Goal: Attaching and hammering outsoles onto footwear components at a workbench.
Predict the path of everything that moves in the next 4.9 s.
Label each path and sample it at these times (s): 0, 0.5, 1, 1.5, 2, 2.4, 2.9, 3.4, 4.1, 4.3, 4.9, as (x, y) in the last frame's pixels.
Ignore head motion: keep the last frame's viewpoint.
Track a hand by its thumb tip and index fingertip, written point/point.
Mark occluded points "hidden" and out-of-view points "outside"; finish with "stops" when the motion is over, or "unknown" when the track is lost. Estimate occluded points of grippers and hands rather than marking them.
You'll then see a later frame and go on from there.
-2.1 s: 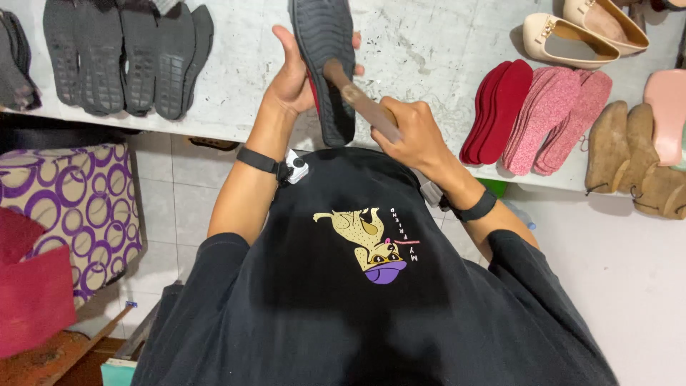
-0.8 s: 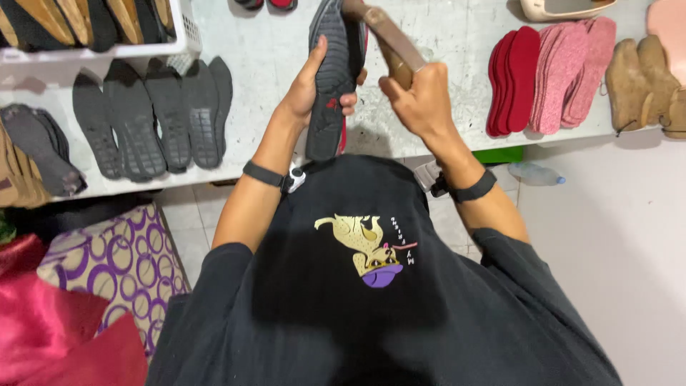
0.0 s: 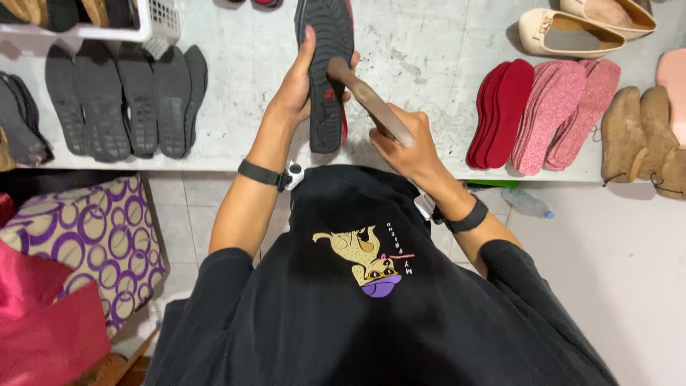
black outsole with red insole attached: (327, 56) (335, 71) (342, 82) (324, 82) (341, 95) (347, 106) (348, 114) (343, 109) (327, 98) (334, 105) (340, 110)
wooden-handled hammer: (377, 110) (378, 138) (380, 164) (385, 168) (377, 155) (409, 109) (378, 128) (372, 171) (380, 176) (378, 162) (389, 120)
left hand: (307, 29)/(352, 42) (315, 43)/(353, 42) (321, 48)/(352, 48) (297, 48)/(331, 50) (318, 72)/(362, 71) (337, 89)/(371, 97) (322, 78)/(370, 100) (318, 65)/(368, 78) (297, 58)/(347, 65) (303, 64)/(353, 72) (312, 74)/(365, 88)
right hand: (375, 128)/(379, 122) (380, 152)/(385, 147) (385, 179)/(392, 172) (391, 187)/(400, 180) (383, 166)/(395, 165) (401, 140)/(400, 121) (388, 148)/(377, 127) (378, 180)/(392, 176) (383, 190)/(392, 187) (384, 184)/(391, 177) (389, 144)/(392, 137)

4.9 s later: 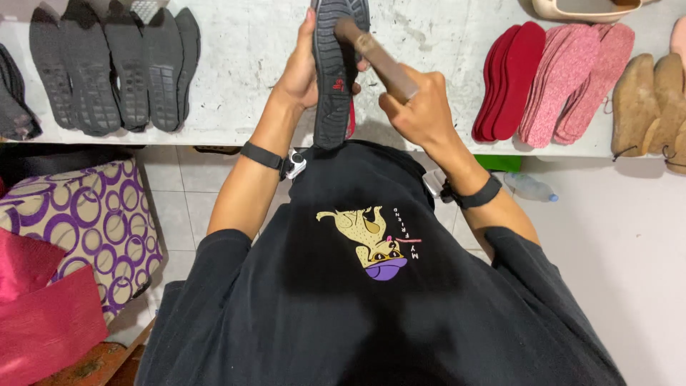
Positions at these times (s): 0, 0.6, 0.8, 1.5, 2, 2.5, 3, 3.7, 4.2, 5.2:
black outsole with red insole attached: (337, 62) (336, 64) (339, 71) (329, 50) (321, 47) (335, 44) (320, 43) (299, 16) (283, 38) (267, 59)
wooden-handled hammer: (388, 71) (396, 47) (375, 76) (368, 123) (380, 108) (374, 60) (396, 93) (371, 135) (345, 125) (285, 45)
left hand: (307, 18)/(363, 38) (311, 16)/(367, 40) (312, 18)/(363, 45) outside/(349, 17) outside/(325, 9) (291, 5)/(342, 11) outside/(318, 11) outside (278, 23)/(309, 21) (226, 11)/(296, 46)
right hand: (388, 98)/(391, 90) (388, 71)/(381, 58) (383, 95)/(386, 88) (379, 137)/(391, 134) (358, 126)/(383, 110) (344, 104)/(364, 59) (361, 105)/(375, 86) (374, 140)/(379, 136) (350, 137)/(359, 135) (288, 67)/(287, 67)

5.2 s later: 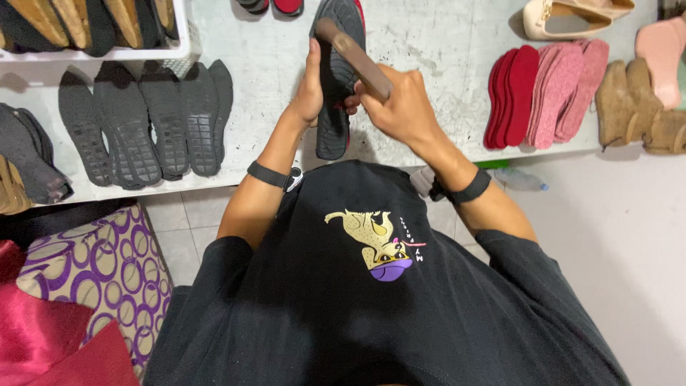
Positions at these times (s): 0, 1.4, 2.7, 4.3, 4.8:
black outsole with red insole attached: (337, 80) (331, 77) (329, 70) (322, 111) (323, 100)
wooden-handled hammer: (364, 66) (369, 109) (382, 125) (392, 96) (362, 127)
left hand: (307, 39)/(360, 68) (304, 34)/(350, 49) (300, 24)/(339, 43) (322, 79)/(330, 97) unknown
right hand: (366, 87)/(363, 86) (370, 124)/(372, 123) (383, 140)/(386, 138) (373, 112)/(376, 99) (365, 139)/(371, 138)

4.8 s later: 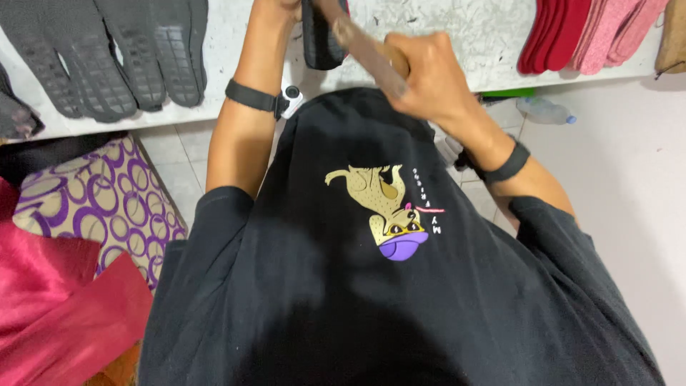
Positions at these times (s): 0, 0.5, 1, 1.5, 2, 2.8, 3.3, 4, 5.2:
black outsole with red insole attached: (325, 18) outside outside outside outside outside outside outside outside
wooden-handled hammer: (377, 57) (391, 75) outside outside outside (401, 46) (401, 75) outside outside
right hand: (380, 73)/(389, 73) (398, 92)/(410, 90) outside outside (459, 37)/outside (390, 83)/(399, 66) (401, 97)/(411, 99) (481, 10)/(488, 10) (385, 19)/(397, 6)

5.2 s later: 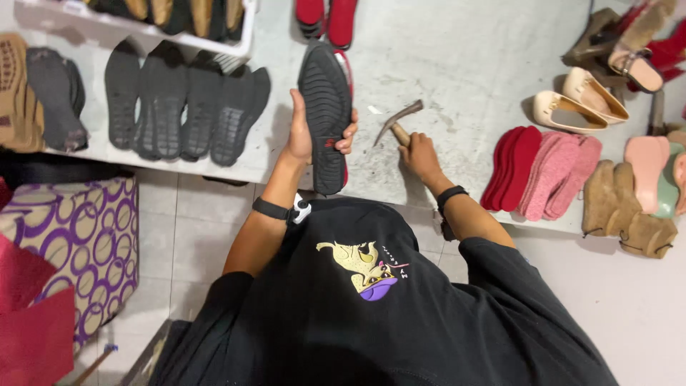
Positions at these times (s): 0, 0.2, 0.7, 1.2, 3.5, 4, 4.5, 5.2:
black outsole with red insole attached: (327, 118) (309, 115) (359, 91) (450, 62) outside outside outside outside
wooden-handled hammer: (400, 131) (406, 132) (420, 120) stops
left hand: (282, 89)/(351, 118) (256, 80)/(332, 113) (323, 53)/(390, 81) (430, 26)/(488, 27) unknown
right hand: (400, 147)/(410, 140) (403, 146)/(414, 135) (371, 138)/(386, 103) (462, 136)/(478, 90) (347, 7)/outside (355, 20)/outside (358, 45)/(350, 24) (339, 84)/(321, 51)

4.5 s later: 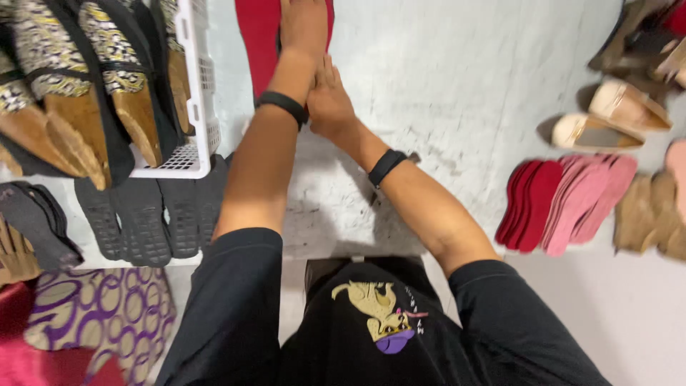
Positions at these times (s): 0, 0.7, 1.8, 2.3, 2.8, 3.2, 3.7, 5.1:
black outsole with red insole attached: (326, 27) outside outside outside outside outside outside hidden
red insole: (539, 206) (539, 206) (539, 206) (539, 206) (539, 206) (491, 203) (488, 196) (324, 142)
left hand: (319, 24)/(316, 3) (265, 152)/(252, 124) (170, 204)/(146, 183) (243, 194)/(229, 160) (422, 216)/(445, 194) (468, 244)/(506, 231) (468, 242)/(502, 226) (304, 204)/(308, 183)
right hand: (319, 116)/(305, 96) (303, 160)/(277, 132) (177, 201)/(146, 181) (241, 201)/(224, 166) (436, 230)/(456, 208) (482, 256)/(505, 240) (479, 248)/(512, 227) (316, 207)/(330, 168)

